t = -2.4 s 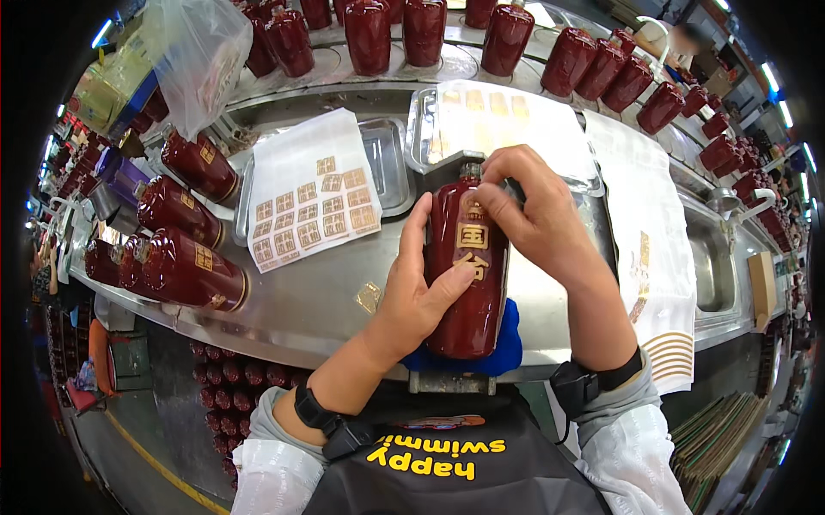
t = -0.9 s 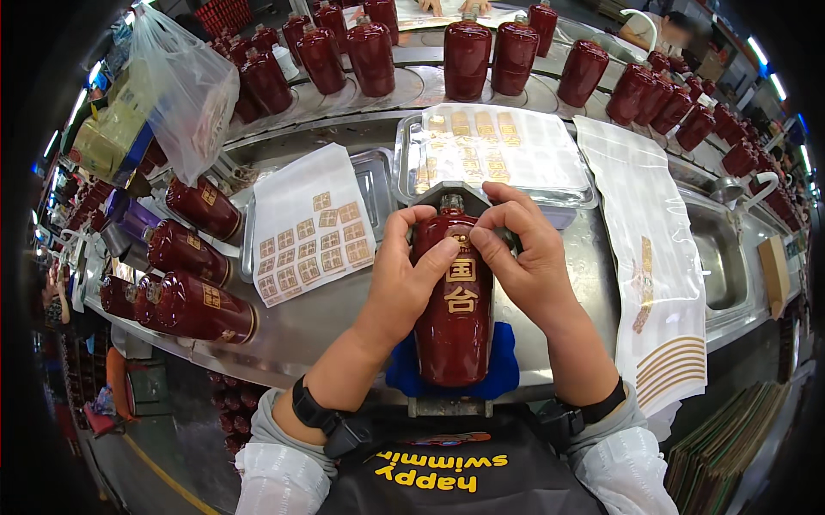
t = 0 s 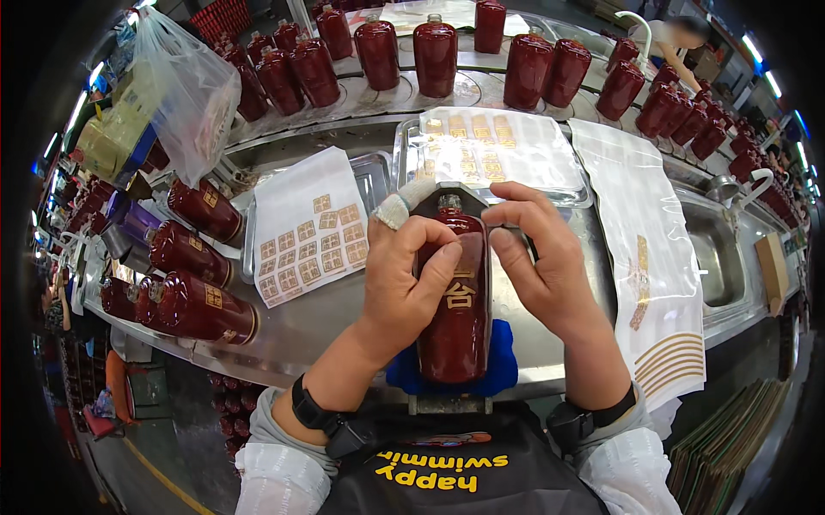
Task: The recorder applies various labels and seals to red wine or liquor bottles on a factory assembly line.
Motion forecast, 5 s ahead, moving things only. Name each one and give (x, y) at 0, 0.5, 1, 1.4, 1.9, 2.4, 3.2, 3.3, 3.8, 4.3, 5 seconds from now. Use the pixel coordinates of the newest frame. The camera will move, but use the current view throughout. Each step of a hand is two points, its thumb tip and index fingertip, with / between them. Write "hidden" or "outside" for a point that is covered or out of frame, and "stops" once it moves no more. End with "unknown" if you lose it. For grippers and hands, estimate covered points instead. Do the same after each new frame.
gold character label decal: (462, 273) (632, 195) (620, 197) (467, 274) (459, 266) stops
green plastic scraper: hidden hidden hidden hidden (498, 235) (496, 228) (495, 229) (495, 228) (499, 228) (504, 258) (501, 228)
left hand: (452, 252)/(450, 245) (424, 273)/(408, 224) (429, 276)/(416, 228) (426, 270)/(418, 227) (452, 287)/(417, 230) (452, 283)/(417, 226) (451, 283)/(417, 226) (452, 284)/(418, 226) (453, 286)/(418, 228) (450, 284)/(415, 227) (444, 223)/(435, 211)
right hand: (490, 241)/(498, 229) (634, 194)/(638, 194) (628, 197)/(632, 195) (490, 247)/(499, 238) (464, 234)/(476, 224) (462, 230)/(476, 221) (462, 231)/(475, 223) (463, 231)/(476, 223) (472, 226)/(480, 219) (472, 267)/(489, 220) (472, 225)/(474, 209)

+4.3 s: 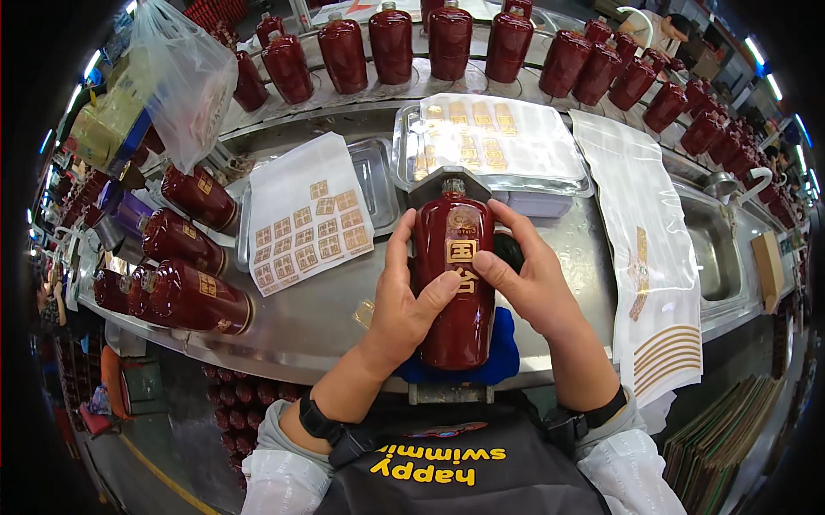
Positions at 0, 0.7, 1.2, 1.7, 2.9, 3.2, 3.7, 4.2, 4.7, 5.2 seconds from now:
green plastic scraper: (507, 248) (504, 218) (501, 220) (502, 221) (506, 234) (507, 245) (504, 259) (504, 262) (503, 265) (520, 253)
left hand: (453, 274)/(416, 216) (446, 212)/(437, 200) (449, 216)/(439, 201) (439, 215)/(438, 201) (449, 235)/(432, 197) (452, 243)/(435, 199) (453, 264)/(428, 197) (462, 298)/(452, 209) (465, 266)/(467, 197) (459, 291)/(470, 226)
right hand: (475, 257)/(491, 210) (475, 215)/(476, 198) (472, 218)/(472, 202) (469, 221)/(471, 202) (478, 234)/(480, 202) (477, 249)/(484, 206) (470, 277)/(490, 206) (468, 280)/(487, 210) (466, 285)/(488, 211) (485, 273)/(508, 210)

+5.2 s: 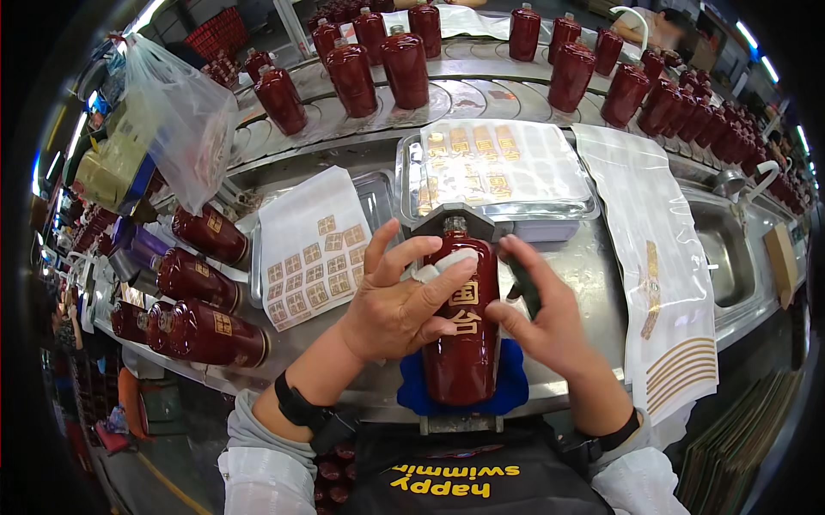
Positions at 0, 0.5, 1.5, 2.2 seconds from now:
green plastic scraper: (523, 286) (490, 303) (491, 397) (525, 320)
left hand: (462, 330)/(470, 264) (441, 323)/(434, 256) (417, 361)/(405, 302) (457, 375)/(472, 316)
right hand: (488, 309)/(510, 242) (491, 301)/(490, 280) (488, 366)/(486, 353) (521, 307)/(523, 302)

